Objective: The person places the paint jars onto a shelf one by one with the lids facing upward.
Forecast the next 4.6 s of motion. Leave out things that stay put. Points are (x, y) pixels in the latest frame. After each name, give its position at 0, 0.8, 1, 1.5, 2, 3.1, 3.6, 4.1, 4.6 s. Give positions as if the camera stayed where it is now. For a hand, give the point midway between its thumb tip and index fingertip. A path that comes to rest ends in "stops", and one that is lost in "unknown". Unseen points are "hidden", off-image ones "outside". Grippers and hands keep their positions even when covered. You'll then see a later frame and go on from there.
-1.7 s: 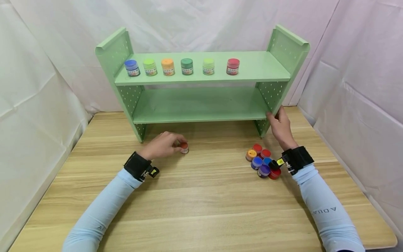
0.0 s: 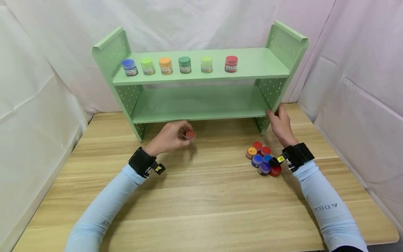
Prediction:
brown-lidded paint jar: (190, 136) (200, 129) (204, 128) (212, 119) (223, 107) (250, 74) (252, 68) (253, 64) hidden
left hand: (191, 137) (203, 130) (206, 129) (214, 118) (225, 107) (254, 74) (255, 66) (253, 65) (249, 62)

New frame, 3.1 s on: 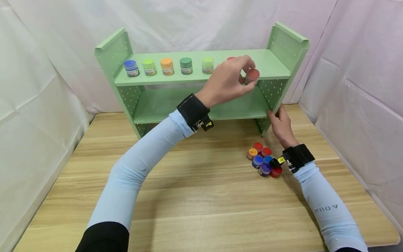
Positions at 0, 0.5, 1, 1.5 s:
brown-lidded paint jar: (251, 76) (253, 70) (254, 66) hidden
left hand: (255, 76) (256, 68) (254, 66) (250, 63)

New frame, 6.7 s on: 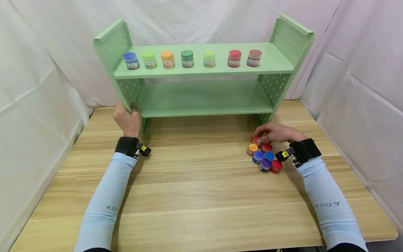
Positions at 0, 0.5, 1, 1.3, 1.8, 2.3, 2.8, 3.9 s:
red-lidded paint jar: (256, 141) (255, 139) (257, 140) (258, 139) (257, 138) (258, 139) (257, 138) (258, 128)
right hand: (256, 141) (255, 139) (259, 137) (262, 136) (256, 136) (256, 140) (255, 139) (259, 128)

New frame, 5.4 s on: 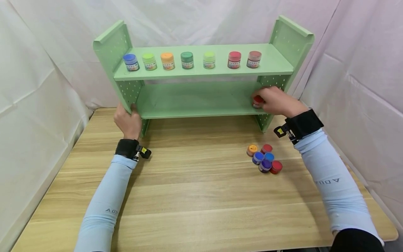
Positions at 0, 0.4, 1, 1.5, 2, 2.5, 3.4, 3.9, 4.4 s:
right hand: (260, 102) (258, 101) (257, 100) (257, 100) (262, 94) (265, 106) (264, 142) (265, 147) (268, 150)

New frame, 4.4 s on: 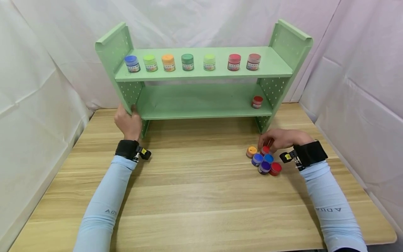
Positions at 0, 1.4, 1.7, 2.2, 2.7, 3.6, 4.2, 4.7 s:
red-lidded paint jar: (265, 150) (259, 143) (258, 142) (259, 141) (258, 141) (258, 137) (254, 130) (249, 113)
right hand: (267, 152) (260, 143) (259, 141) (260, 141) (259, 142) (260, 137) (256, 131) (252, 113)

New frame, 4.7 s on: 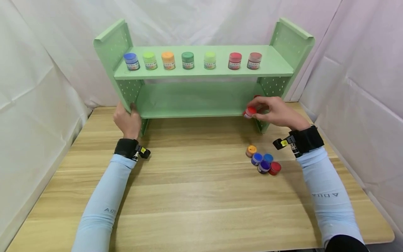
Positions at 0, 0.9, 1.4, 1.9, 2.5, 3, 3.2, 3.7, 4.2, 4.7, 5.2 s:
red-lidded paint jar: (249, 112) (242, 95) (241, 99) stops
right hand: (252, 112) (243, 95) (240, 98) (241, 98) (244, 94) (255, 104) (252, 122) (248, 144) (248, 148) stops

